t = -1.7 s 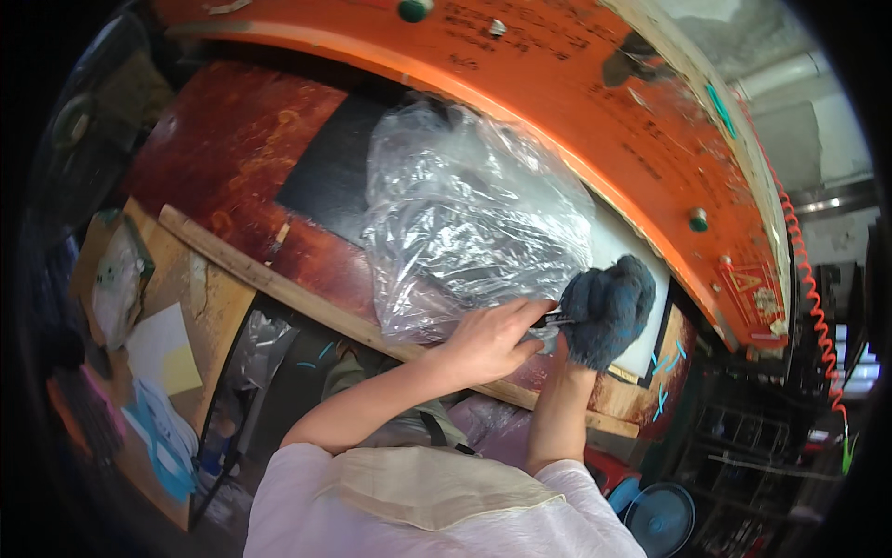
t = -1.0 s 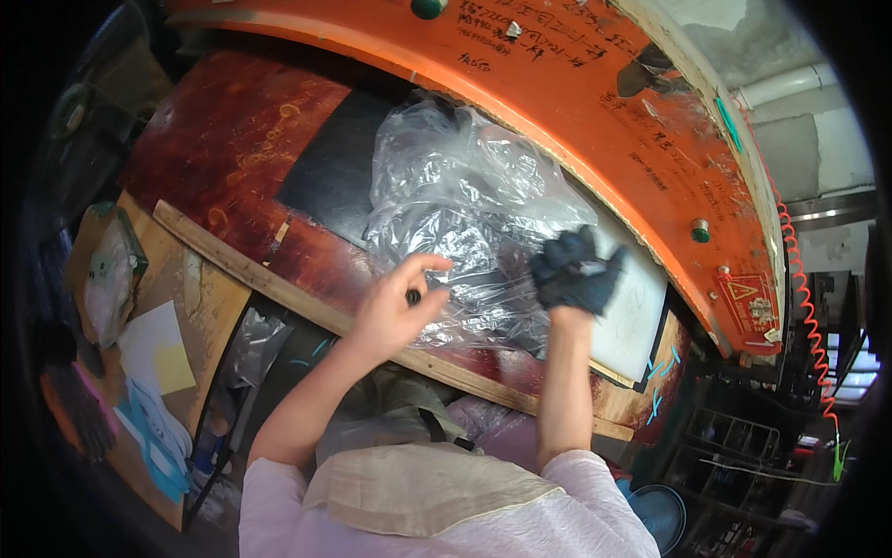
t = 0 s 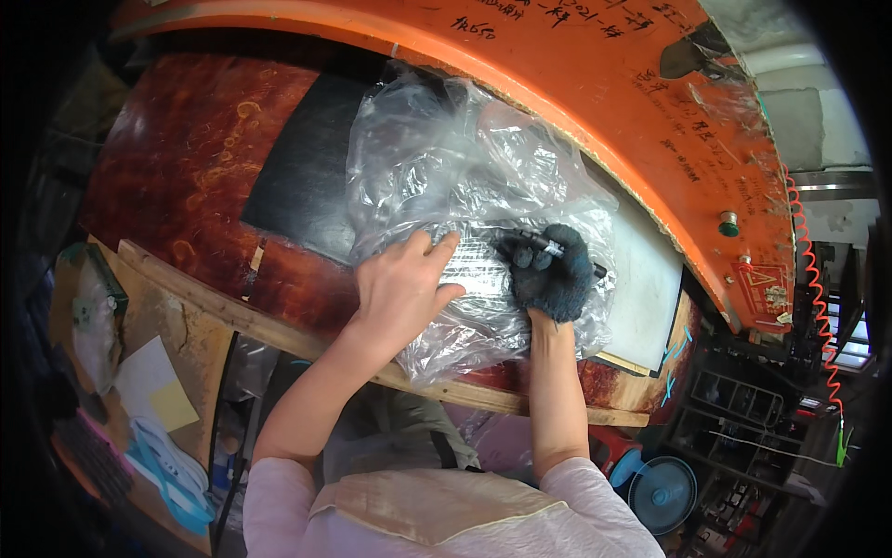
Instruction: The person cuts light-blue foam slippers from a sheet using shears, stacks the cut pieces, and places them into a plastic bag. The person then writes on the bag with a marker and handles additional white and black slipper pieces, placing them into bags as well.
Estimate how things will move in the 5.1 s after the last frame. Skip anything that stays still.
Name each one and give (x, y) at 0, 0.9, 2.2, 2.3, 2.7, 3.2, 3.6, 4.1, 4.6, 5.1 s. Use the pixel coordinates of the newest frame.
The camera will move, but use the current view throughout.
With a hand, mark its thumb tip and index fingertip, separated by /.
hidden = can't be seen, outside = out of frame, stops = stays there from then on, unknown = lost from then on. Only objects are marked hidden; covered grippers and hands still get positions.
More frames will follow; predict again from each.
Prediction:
black marker: (555, 250) (532, 270) (539, 275) (541, 278) (564, 265) (548, 262) (551, 263) (564, 250) (556, 274) (545, 280)
left hand: (460, 297)/(455, 235) (456, 299)/(454, 230) (455, 298)/(457, 235) (455, 297)/(457, 237) (453, 298)/(455, 239) (451, 298)/(453, 236) (450, 298)/(452, 236) (440, 316)/(442, 253) (469, 315)/(466, 259) (469, 301)/(472, 240)
right hand: (567, 247)/(549, 235) (498, 255)/(501, 248) (508, 257)/(508, 258) (508, 256)/(507, 258) (534, 244)/(531, 248) (522, 246)/(521, 245) (525, 247)/(522, 247) (568, 236)/(554, 237) (546, 256)/(542, 254) (517, 259)/(514, 258)

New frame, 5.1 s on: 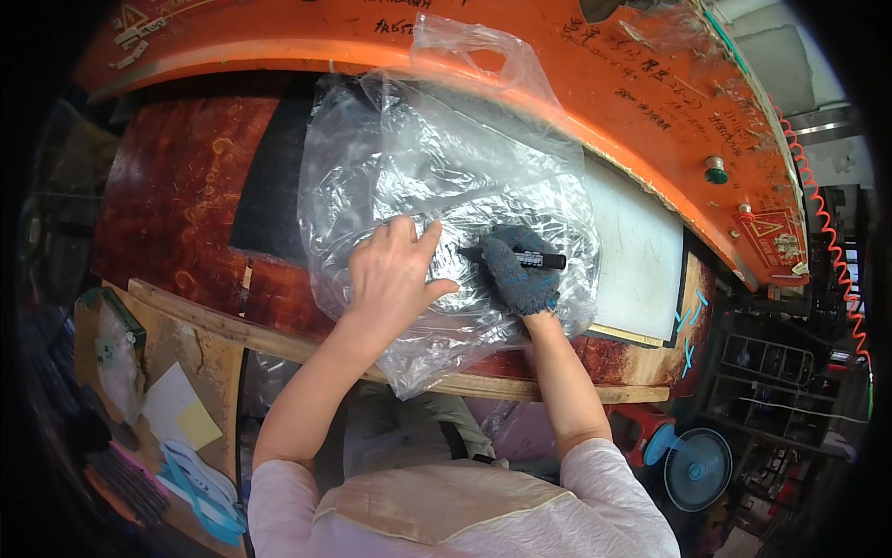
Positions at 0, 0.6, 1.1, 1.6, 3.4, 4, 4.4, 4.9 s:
black marker: (520, 258) (522, 257) (555, 241) (548, 244) (579, 218) (392, 349) (300, 410) (239, 449)
white sole with black writing on its rim: hidden hidden hidden hidden hidden (191, 493) (204, 471) (218, 443)
pale blue foam cutouts: (201, 476) (201, 476) (201, 476) (201, 476) (201, 476) (193, 483) (212, 459) (230, 440)
white perforated sole: hidden hidden hidden hidden hidden (186, 513) (188, 478) (191, 489)
left hand: (447, 290)/(439, 229) (448, 288)/(438, 228) (442, 294)/(431, 233) (441, 296)/(428, 236) (438, 311)/(428, 280) (219, 498)/(205, 504) (209, 491)/(191, 488) (202, 496)/(192, 496)
right hand: (487, 241)/(485, 240) (492, 241)/(491, 243) (526, 224)/(524, 229) (509, 226)/(505, 231) (592, 201)/(578, 208) (277, 402)/(265, 370) (228, 472)/(219, 452) (231, 447)/(225, 438)

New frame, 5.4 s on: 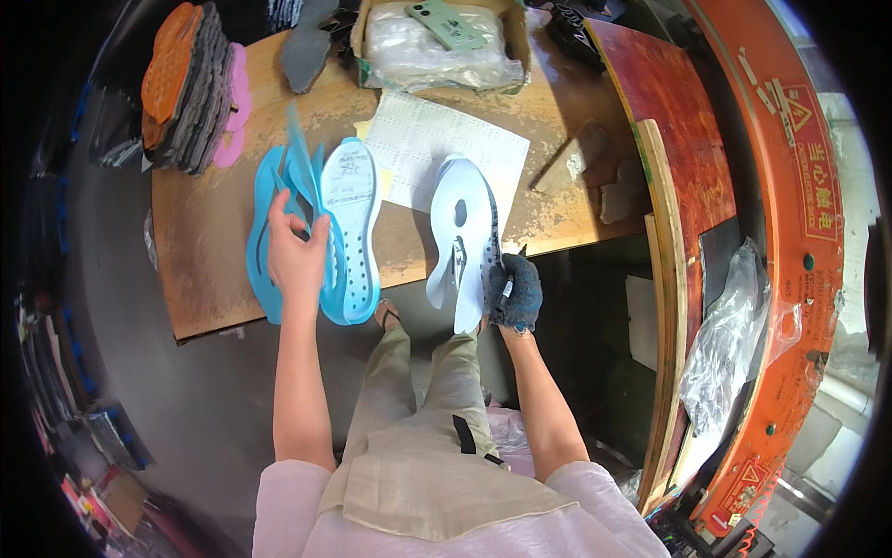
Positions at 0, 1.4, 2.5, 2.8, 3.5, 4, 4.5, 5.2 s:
clear plastic bag: (725, 335) (725, 335) (725, 335) (725, 335) (725, 335) (725, 335) (726, 341) (707, 341)
black marker: (509, 286) (537, 313) (667, 396) (691, 415) hidden hidden (731, 401) (715, 394)
white sole with black writing on its rim: (486, 243) (492, 235) (655, 238) (702, 266) (495, 210) (443, 234) hidden hidden
pale blue foam cutouts: (460, 240) (400, 276) (589, 331) (673, 353) (481, 222) (451, 200) (583, 237) (583, 237)
stack of turquoise foam cutouts: (290, 234) (320, 220) stops
left hand: (323, 216)/(298, 198) (398, 284)/(402, 282) (600, 412)/(590, 370) (675, 439)/(667, 397) (485, 217)/(479, 223) (454, 165)/(445, 161) (722, 384)/(735, 364) (695, 375)/(720, 345)
right hand: (498, 272)/(506, 262) (519, 288)/(531, 283) (648, 352)/(677, 358) (688, 388)/(704, 374) (515, 248)/(521, 233) (705, 401)/(700, 381) (740, 405)/(737, 391) (717, 376)/(713, 377)

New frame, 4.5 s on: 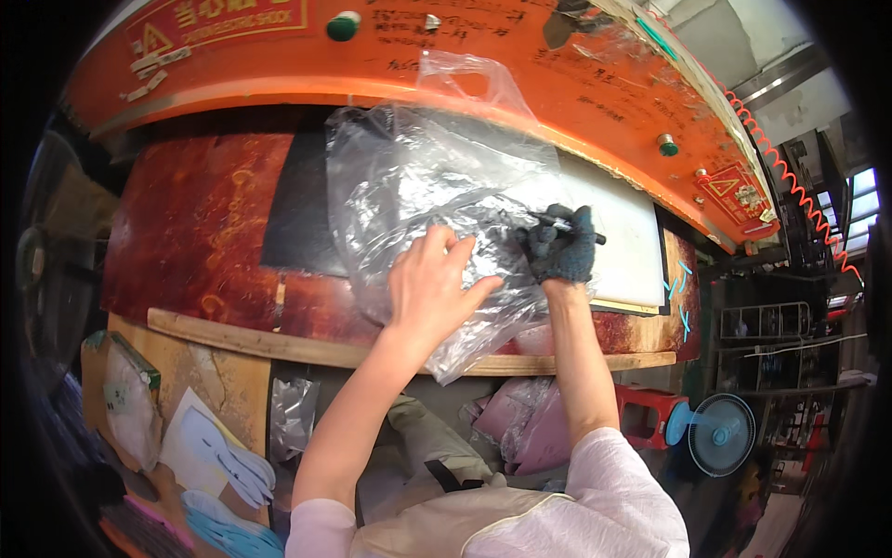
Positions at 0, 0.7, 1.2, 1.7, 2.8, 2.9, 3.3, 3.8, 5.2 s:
black marker: (564, 226) (535, 252) (545, 254) (539, 254) (553, 245) (549, 245) (529, 259) (584, 217) (556, 229)
left hand: (488, 281)/(468, 242) (478, 287)/(459, 221) (476, 289)/(459, 220) (472, 292)/(454, 223) (472, 289)/(457, 221) (473, 289)/(456, 221) (472, 289)/(455, 221) (484, 278)/(465, 218) (494, 289)/(472, 215)
right hand: (585, 207)/(553, 210) (506, 242)/(507, 246) (514, 245)/(512, 247) (512, 239)/(513, 246) (529, 231)/(528, 239) (525, 233)/(524, 240) (501, 251)/(502, 252) (570, 201)/(564, 205) (532, 220)/(533, 224)

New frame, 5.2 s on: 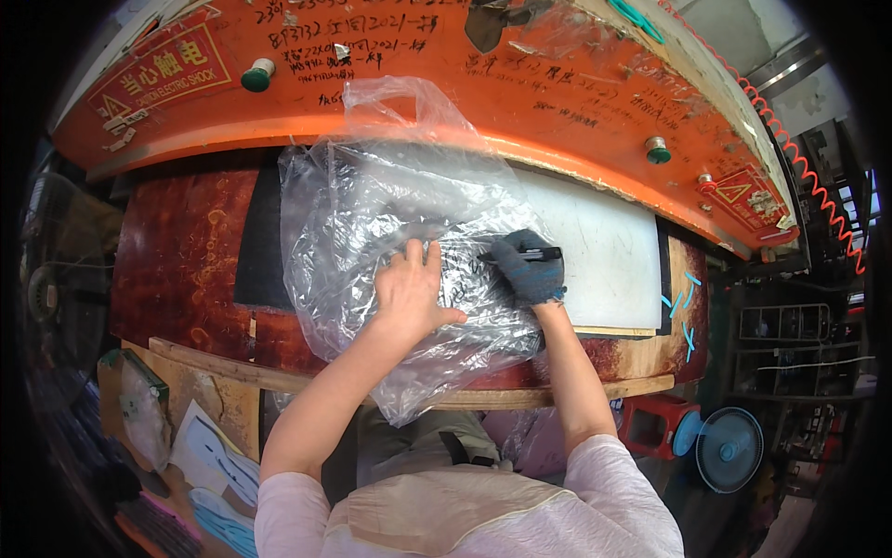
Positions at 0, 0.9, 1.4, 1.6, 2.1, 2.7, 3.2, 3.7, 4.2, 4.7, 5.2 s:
black marker: (525, 254) (527, 254) (536, 253) (533, 257) (541, 260) (538, 263) (585, 252) (546, 258) (521, 285) (483, 306) (478, 302)
left hand: (456, 320)/(430, 244) (454, 319)/(430, 245) (454, 316)/(431, 244) (454, 317)/(430, 244) (455, 316)/(431, 244) (454, 315)/(431, 244) (458, 304)/(434, 232) (443, 328)/(430, 266) (419, 325)/(403, 271) stops
right hand: (497, 246)/(500, 248) (500, 245)/(503, 250) (505, 239)/(507, 242) (506, 244)/(509, 246) (514, 247)/(514, 254) (512, 252)/(513, 258) (574, 237)/(570, 230) (554, 249)/(540, 247) (499, 272)/(493, 276) (451, 306)/(452, 305) (451, 301)/(451, 299)

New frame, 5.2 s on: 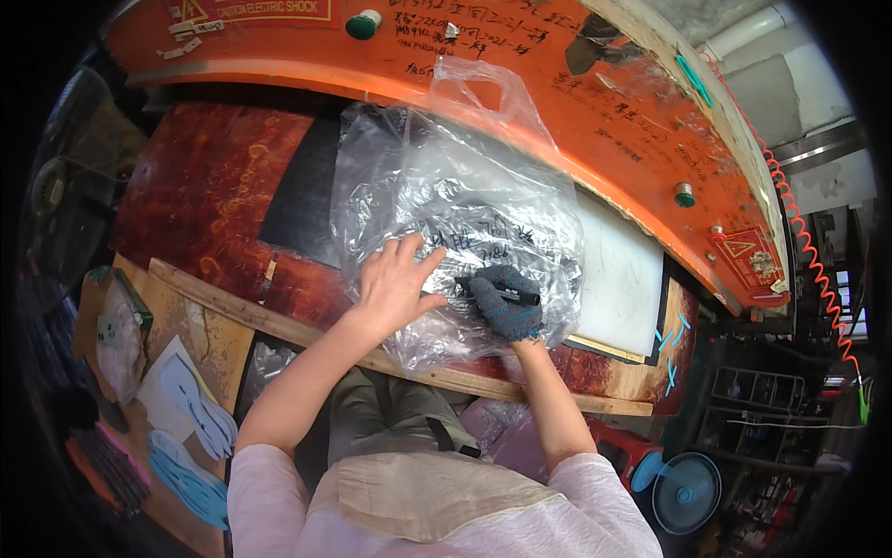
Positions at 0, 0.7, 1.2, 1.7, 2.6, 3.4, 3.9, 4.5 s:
black marker: (505, 292) (520, 284) (524, 292) (522, 290) (532, 289) (537, 289) (536, 286) (541, 291)
right hand: (480, 285)/(480, 284) (496, 276)/(495, 273) (496, 282)/(494, 283) (495, 281)/(494, 282) (506, 276)/(504, 278) (511, 275)/(512, 281) stops

